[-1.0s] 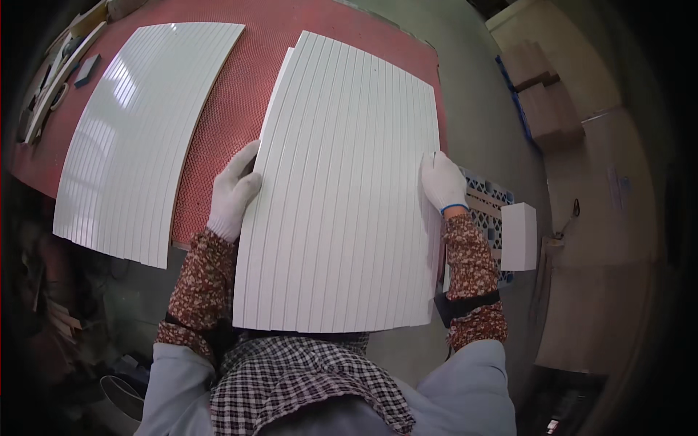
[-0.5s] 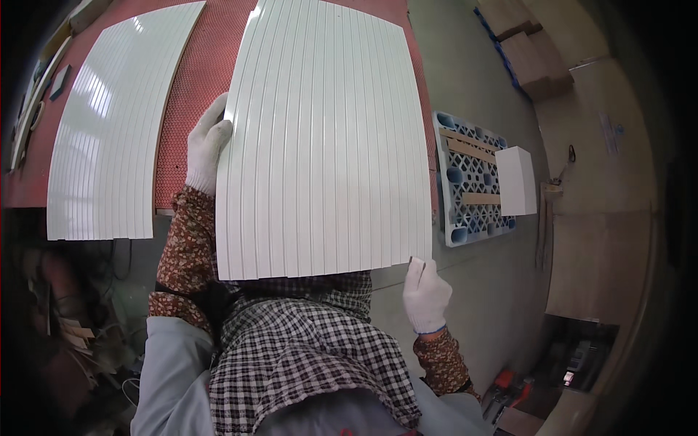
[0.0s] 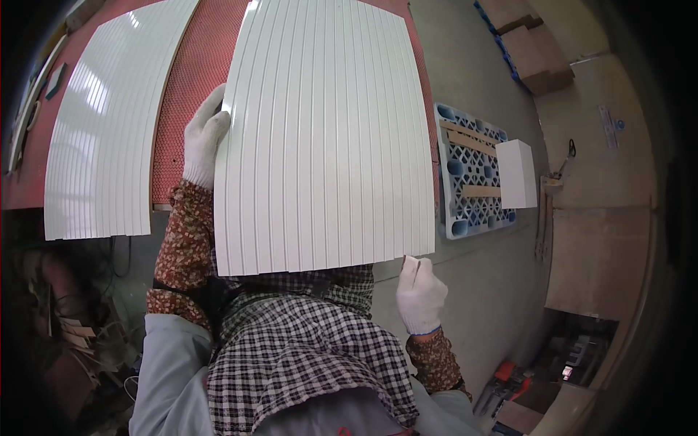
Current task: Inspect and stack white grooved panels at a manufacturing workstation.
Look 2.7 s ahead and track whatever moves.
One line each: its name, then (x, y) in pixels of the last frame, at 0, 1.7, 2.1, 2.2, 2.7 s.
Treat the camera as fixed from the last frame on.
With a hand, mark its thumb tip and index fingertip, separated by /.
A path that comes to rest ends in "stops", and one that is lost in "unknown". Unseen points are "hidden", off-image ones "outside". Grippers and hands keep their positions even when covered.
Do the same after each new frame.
white grooved panel: (325, 126) (340, 113) (324, 122) (322, 120) (318, 119)
small thin scraping tool: (406, 259) (444, 25) (407, 173) (406, 198) (401, 254)
left hand: (225, 114)/(224, 89) (230, 146)/(231, 99) (226, 117)/(226, 89) (224, 115)/(225, 88) (218, 115)/(217, 92)
right hand: (408, 259)/(413, 273) (438, 26)/(440, 33) (412, 175)/(417, 184) (410, 202)/(415, 207) (404, 257)/(408, 266)

